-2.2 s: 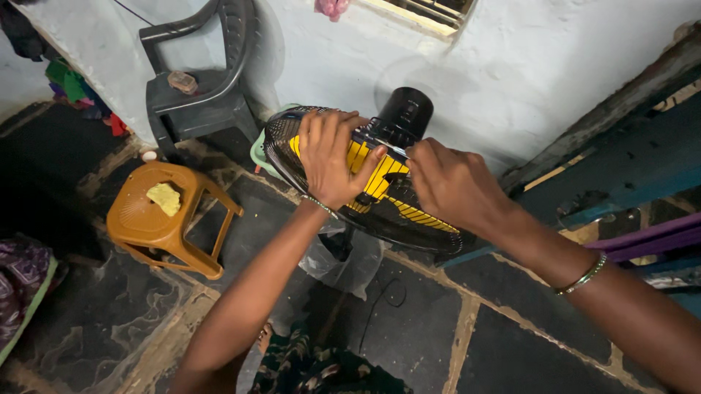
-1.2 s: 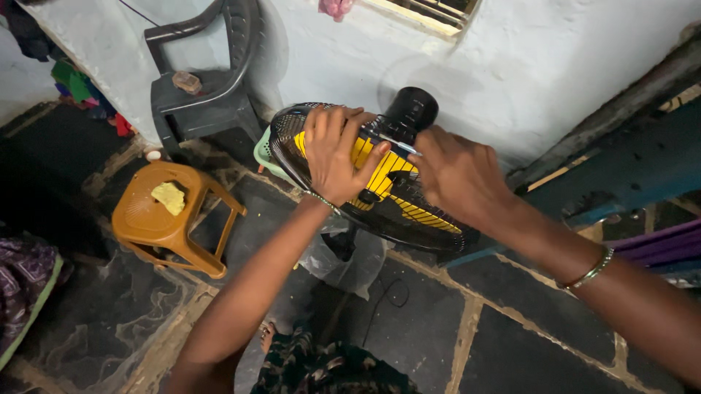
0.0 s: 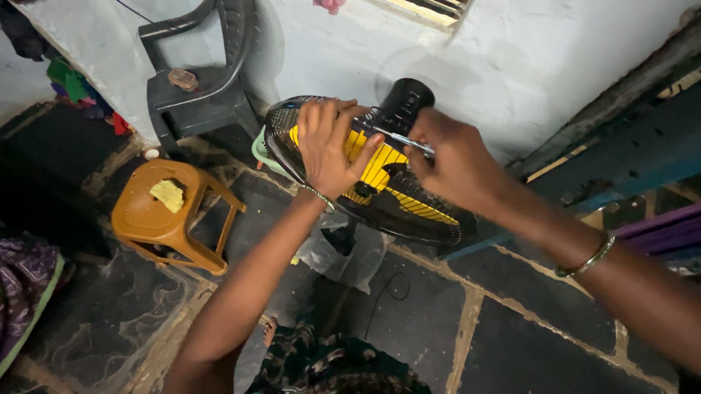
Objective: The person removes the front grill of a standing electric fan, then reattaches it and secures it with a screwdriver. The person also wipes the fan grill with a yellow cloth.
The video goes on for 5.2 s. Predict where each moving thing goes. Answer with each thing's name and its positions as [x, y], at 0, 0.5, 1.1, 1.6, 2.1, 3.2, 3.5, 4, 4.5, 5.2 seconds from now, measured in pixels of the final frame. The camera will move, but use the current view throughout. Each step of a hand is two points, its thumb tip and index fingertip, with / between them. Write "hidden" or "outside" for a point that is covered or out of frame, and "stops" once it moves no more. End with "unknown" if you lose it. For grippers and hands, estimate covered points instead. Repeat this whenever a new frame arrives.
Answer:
small screwdriver: [410, 142] [397, 142] [403, 141] [409, 146] [406, 143] [390, 140] [385, 138] [390, 139] [404, 148] [377, 133]
left hand: [382, 136]/[363, 109] [383, 136]/[362, 111] [383, 136]/[363, 110] [368, 122]/[366, 107] [353, 123]/[364, 111] [359, 130]/[364, 113] [358, 127]/[364, 112] [360, 127]/[366, 113] [365, 145]/[374, 115] [335, 127]/[344, 106]
right hand: [412, 151]/[416, 137] [417, 157]/[414, 147] [411, 142]/[411, 145] [415, 153]/[416, 139] [411, 147]/[413, 140] [412, 156]/[401, 138] [412, 151]/[401, 136] [401, 137]/[402, 138] [405, 150]/[412, 138] [365, 148]/[374, 123]

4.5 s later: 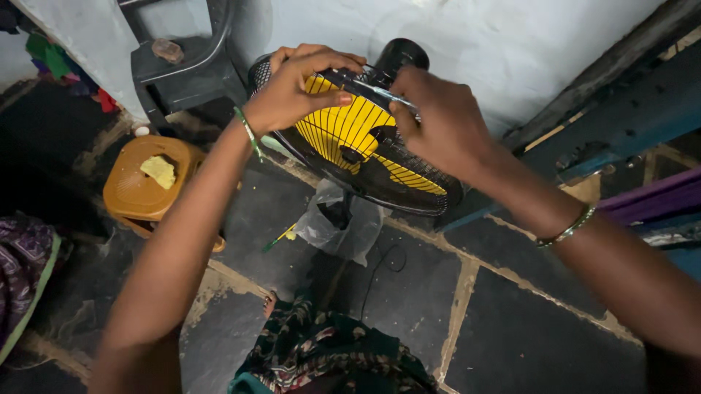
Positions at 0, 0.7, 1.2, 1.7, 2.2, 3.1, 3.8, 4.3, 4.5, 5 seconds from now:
black standing fan with yellow blades: [356, 135] [360, 139] [375, 140] [390, 140] [407, 156] [387, 195] [387, 195] [387, 195] [387, 195] [424, 171]
small screwdriver: [392, 97] [365, 85] [349, 77] [344, 79] [151, 88] hidden hidden [44, 156] stops
yellow cloth: [159, 171] [159, 171] [159, 171] [159, 171] [159, 171] [159, 171] [160, 176] [159, 136] [263, 141] [348, 137]
left hand: [354, 105]/[362, 72] [322, 86]/[332, 64] [331, 76]/[334, 60] [340, 89]/[350, 64] [286, 117]/[268, 82] [139, 218]/[142, 219] [142, 197]/[152, 201] [159, 136]/[168, 127] [223, 150]/[249, 139] [362, 65]/[406, 105]
right hand: [396, 108]/[402, 95] [354, 107]/[363, 81] [366, 105]/[367, 73] [370, 108]/[381, 85] [266, 104]/[280, 90] [153, 211]/[150, 193] [163, 203]/[169, 180] [146, 172]/[155, 123] [256, 171]/[277, 135] [320, 166]/[341, 137]

